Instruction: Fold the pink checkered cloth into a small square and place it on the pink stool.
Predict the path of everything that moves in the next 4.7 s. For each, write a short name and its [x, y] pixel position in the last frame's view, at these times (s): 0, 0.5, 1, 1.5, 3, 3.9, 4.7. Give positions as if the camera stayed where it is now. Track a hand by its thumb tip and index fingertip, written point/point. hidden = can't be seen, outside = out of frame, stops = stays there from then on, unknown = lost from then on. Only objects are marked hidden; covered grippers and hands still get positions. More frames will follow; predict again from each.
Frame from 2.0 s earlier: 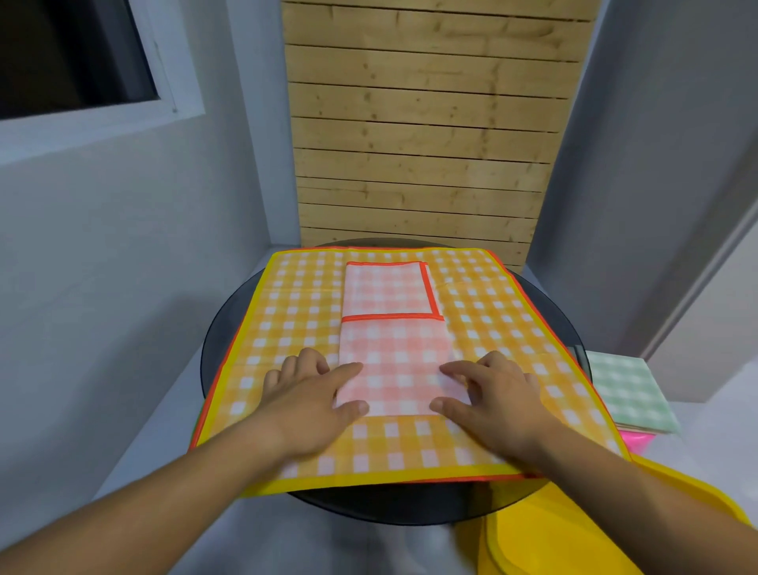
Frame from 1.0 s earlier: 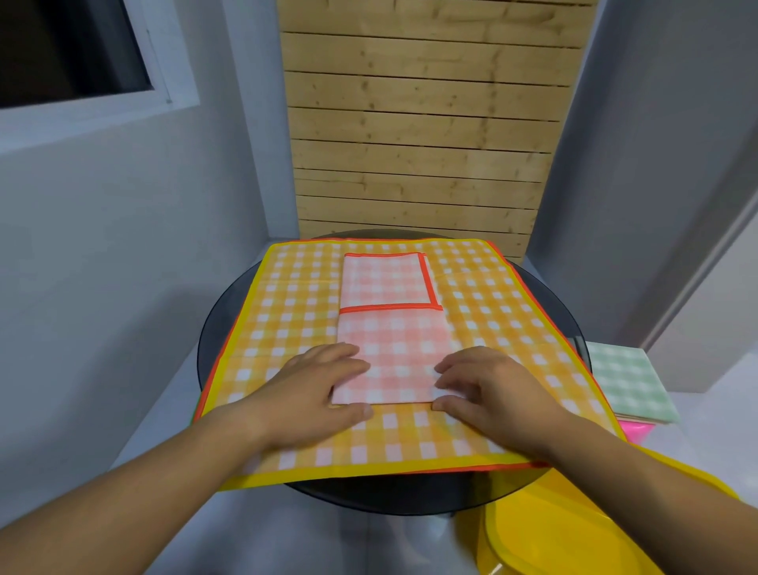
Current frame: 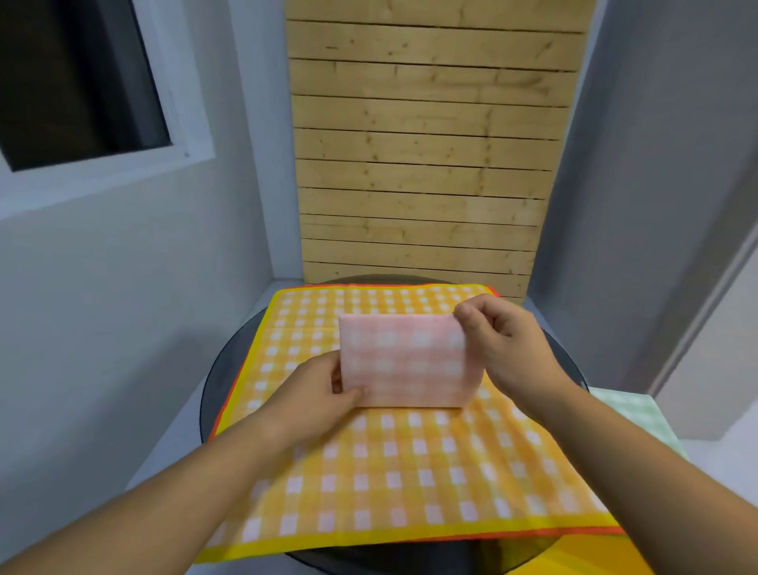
pink checkered cloth: [406, 360] [402, 353] [403, 359] [404, 364] [450, 352] outside [632, 411]
left hand: [361, 391]/[372, 368] [368, 371]/[367, 356] [400, 380]/[373, 355] [386, 383]/[373, 354] [401, 353]/[395, 331] [720, 481]/[723, 458] [625, 429]/[601, 401]
right hand: [458, 308]/[454, 327] [449, 373]/[458, 336] [419, 382]/[437, 373] [432, 389]/[439, 376] [501, 364]/[503, 335] outside [687, 425]/[673, 414]

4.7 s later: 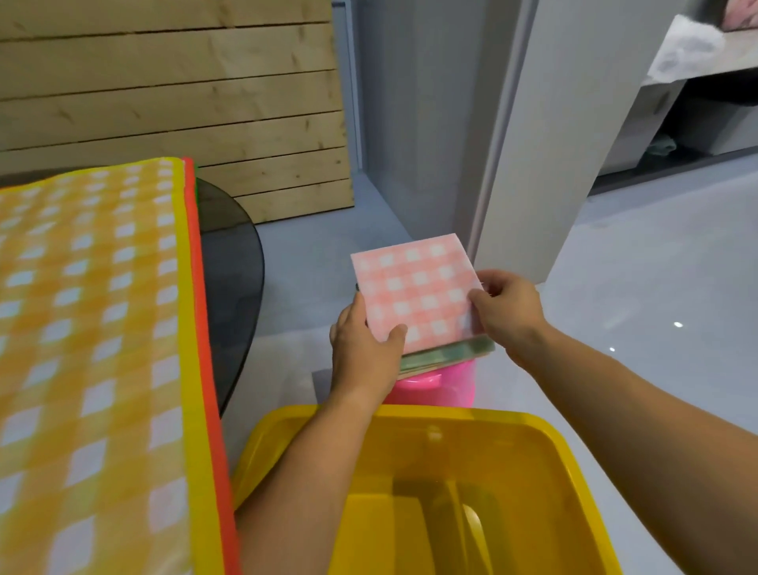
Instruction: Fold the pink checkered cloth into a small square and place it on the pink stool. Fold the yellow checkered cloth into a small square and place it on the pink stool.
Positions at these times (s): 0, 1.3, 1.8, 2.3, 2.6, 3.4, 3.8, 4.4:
yellow checkered cloth: [71, 344] [71, 344] [71, 344] [71, 344] [61, 349] [61, 350] [34, 333] [112, 291]
left hand: [404, 323]/[378, 292] [448, 359]/[432, 321] unknown
right hand: [480, 290]/[468, 281] [522, 295]/[524, 278] unknown

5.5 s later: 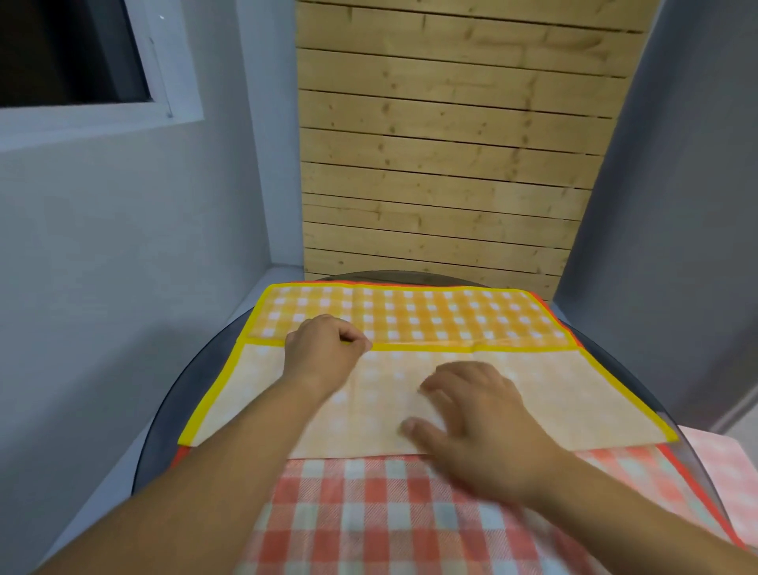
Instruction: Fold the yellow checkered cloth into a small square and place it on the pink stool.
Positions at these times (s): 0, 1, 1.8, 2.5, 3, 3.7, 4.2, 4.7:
yellow checkered cloth: [403, 365] [417, 359] [414, 362] [405, 358] [409, 365] [412, 365] [401, 366] [402, 365]
left hand: [366, 337]/[366, 351] [391, 428]/[381, 388] [175, 473]/[210, 377] [389, 414]/[376, 369] [390, 413]/[380, 369] [428, 366]/[412, 333] [426, 360]/[407, 323] [427, 360]/[408, 321]
right hand: [408, 418]/[419, 388] [405, 436]/[424, 390] [404, 436]/[424, 391] [413, 437]/[430, 385] [537, 439]/[542, 383] [516, 301]/[517, 306] [491, 292]/[501, 284] [499, 276]/[503, 281]

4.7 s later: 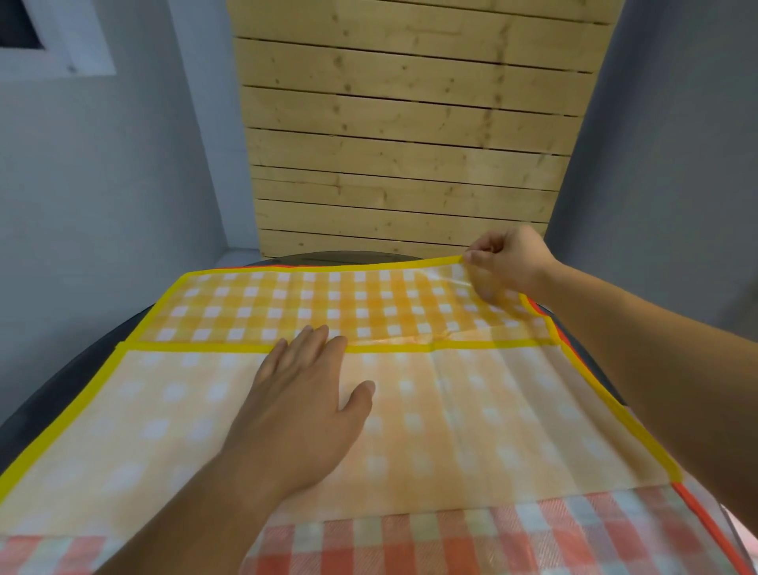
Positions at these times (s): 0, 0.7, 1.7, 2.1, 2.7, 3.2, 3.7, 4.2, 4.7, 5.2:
yellow checkered cloth: [358, 362] [388, 371] [351, 440] [345, 443] [353, 432] [357, 427] [357, 435] [359, 435] [351, 430] [352, 428]
left hand: [366, 368]/[346, 315] [373, 351]/[354, 330] [336, 535]/[360, 442] [337, 536]/[359, 446] [328, 497]/[356, 452] [333, 414]/[304, 350] [248, 388]/[209, 340] [224, 382]/[177, 331] [339, 409]/[335, 352] [339, 411]/[333, 353]
right hand: [465, 254]/[469, 259] [530, 273]/[543, 288] [598, 517]/[600, 548] [593, 521]/[600, 543] [370, 473]/[369, 400] [370, 466]/[367, 398] [365, 477]/[365, 401] [362, 475]/[365, 400] [371, 453]/[365, 400] [499, 384]/[514, 347]

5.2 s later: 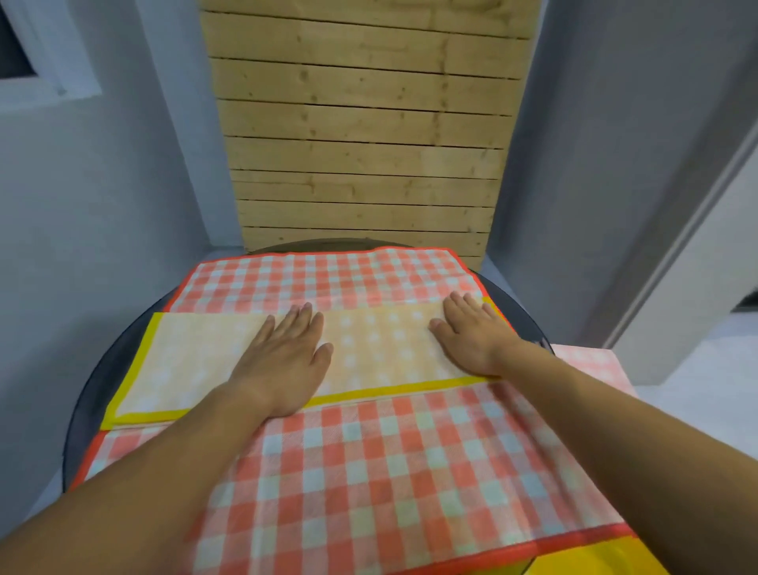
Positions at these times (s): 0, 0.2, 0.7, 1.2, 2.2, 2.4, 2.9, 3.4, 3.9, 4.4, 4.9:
yellow checkered cloth: [336, 356] [340, 356] [340, 356] [315, 393] [332, 426] [333, 427] [331, 430] [330, 430] [319, 384] [327, 347] [338, 360]
left hand: [326, 340]/[319, 307] [328, 340]/[321, 307] [293, 316]/[284, 323] [267, 363]/[236, 359] [335, 571]/[348, 460] [333, 572]/[346, 460] [332, 570]/[345, 462] [324, 567]/[338, 468] [181, 358]/[289, 390] [279, 396]/[286, 394] [298, 413]/[287, 368]
right hand: [433, 318]/[447, 297] [442, 320]/[458, 295] [401, 331]/[402, 312] [356, 405]/[353, 416] outside outside outside outside [371, 368]/[378, 384] [374, 336]/[395, 321] [395, 389]/[397, 326]

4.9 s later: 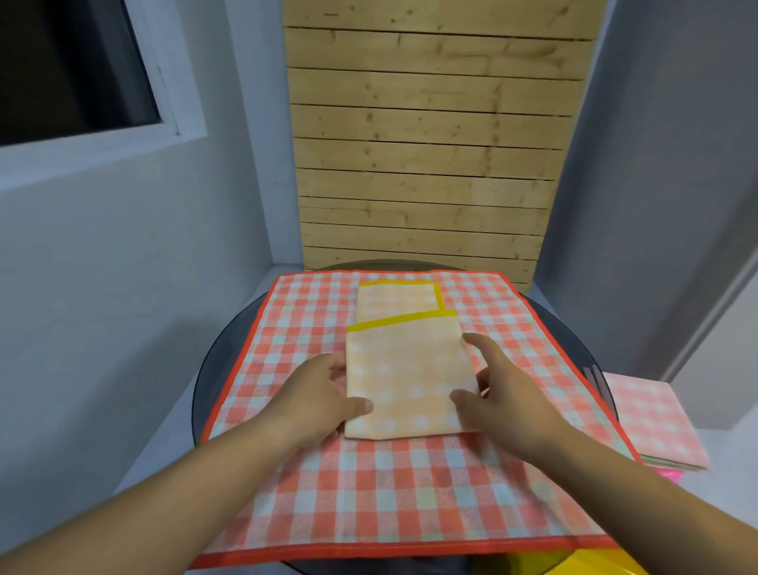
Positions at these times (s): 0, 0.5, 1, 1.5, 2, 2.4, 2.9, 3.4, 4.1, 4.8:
yellow checkered cloth: [405, 359] [406, 358] [405, 360] [407, 359] [407, 359] [406, 351] [420, 362] [422, 348] [426, 369] [428, 375]
left hand: [371, 399]/[361, 362] [404, 414]/[380, 381] [379, 419]/[374, 375] [377, 431]/[386, 383] [393, 452]/[388, 387] [390, 421]/[380, 365] [382, 405]/[383, 364] [373, 367]/[372, 334] [412, 386]/[395, 369] [420, 402]/[387, 353]
right hand: [453, 387]/[456, 334] [418, 417]/[443, 392] [436, 420]/[450, 394] [461, 424]/[460, 401] [439, 434]/[437, 409] [452, 402]/[439, 400] [466, 333]/[461, 357] [465, 370]/[479, 332] [458, 388]/[466, 377] [452, 404]/[466, 380]

